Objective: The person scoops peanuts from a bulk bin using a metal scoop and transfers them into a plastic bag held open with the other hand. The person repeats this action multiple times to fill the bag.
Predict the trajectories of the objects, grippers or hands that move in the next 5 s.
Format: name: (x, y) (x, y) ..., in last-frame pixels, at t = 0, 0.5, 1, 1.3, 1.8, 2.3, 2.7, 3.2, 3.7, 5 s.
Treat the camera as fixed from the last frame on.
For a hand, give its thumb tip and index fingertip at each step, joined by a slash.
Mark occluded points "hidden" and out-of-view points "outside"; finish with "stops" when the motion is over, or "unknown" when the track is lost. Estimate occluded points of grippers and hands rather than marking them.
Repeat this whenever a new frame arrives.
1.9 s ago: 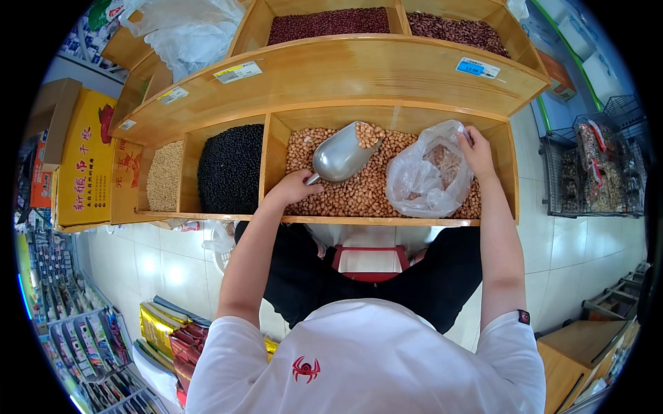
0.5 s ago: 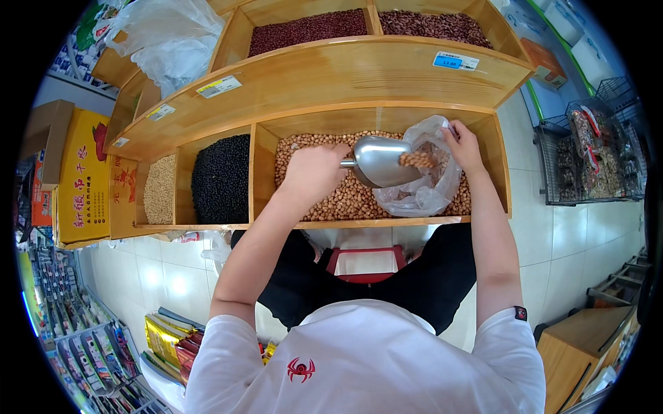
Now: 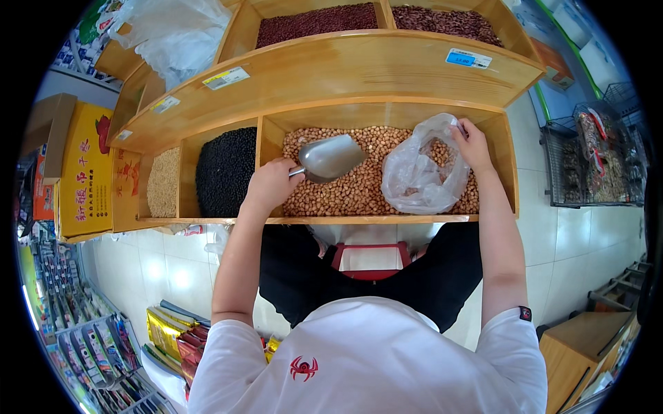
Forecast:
metal scoop: (330, 158) (344, 161) (345, 153) (353, 147) (370, 152) (400, 163) (398, 152) (314, 161) (325, 176) (349, 145)
left hand: (302, 177)/(294, 172) (319, 178)/(313, 173) (320, 179)/(311, 171) (324, 172)/(317, 164) (328, 163)/(324, 153) (358, 160)/(358, 153) (354, 153)/(353, 140) (291, 178)/(279, 169) (305, 188)/(295, 180) (320, 180)/(311, 172)

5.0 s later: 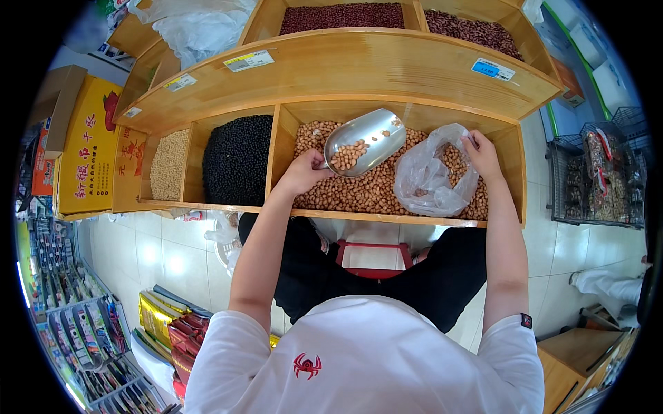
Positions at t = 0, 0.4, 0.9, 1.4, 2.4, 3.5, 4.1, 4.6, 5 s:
metal scoop: (363, 142) (367, 139) (414, 158) (412, 155) (356, 155) (374, 141) (407, 164) (392, 161) (316, 181)
left hand: (331, 175)/(322, 165) (333, 165)/(325, 157) (376, 165)/(371, 154) (375, 161)/(367, 151) (332, 172)/(323, 163) (341, 168)/(333, 158) (371, 167)/(367, 156) (352, 168)/(346, 157) (289, 184)/(283, 174)

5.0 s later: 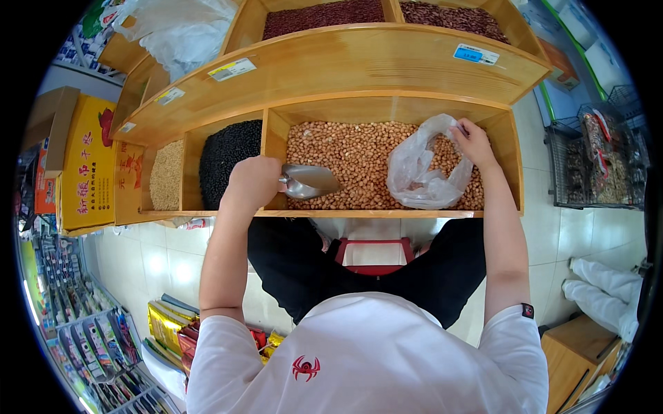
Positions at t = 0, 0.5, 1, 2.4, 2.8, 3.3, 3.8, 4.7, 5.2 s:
metal scoop: (309, 181) (331, 171) (339, 159) (393, 151) (397, 158) (339, 149) (329, 181) (345, 145) (348, 135)
left hand: (283, 186)/(276, 176) (309, 181)/(300, 173) (319, 177)/(309, 169) (351, 162)/(346, 152) (363, 163)/(359, 151) (310, 165)/(301, 157) (304, 189)/(297, 181) (320, 177)/(311, 167) (322, 171)/(314, 162)

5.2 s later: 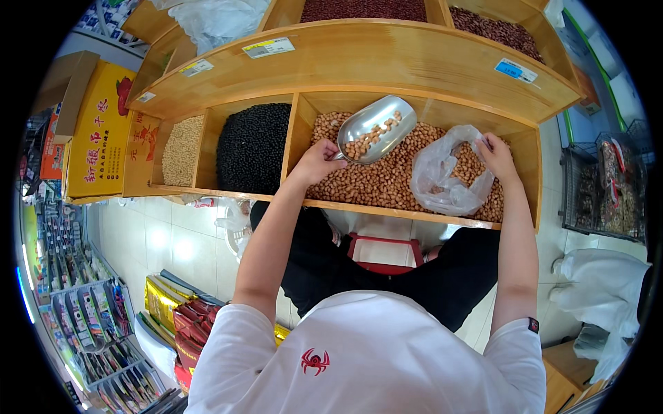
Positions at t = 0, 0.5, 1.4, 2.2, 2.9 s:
metal scoop: (375, 130) (397, 149) (384, 144) (329, 170) (341, 173)
left hand: (345, 163)/(337, 153) (359, 159)/(354, 148) (350, 153)/(345, 142) (297, 173)/(294, 161) (312, 181)/(309, 168)
right hand: (476, 141)/(479, 146) (476, 142)/(479, 147) (477, 140)/(478, 145) (475, 140)/(477, 144) (489, 201)/(489, 183)

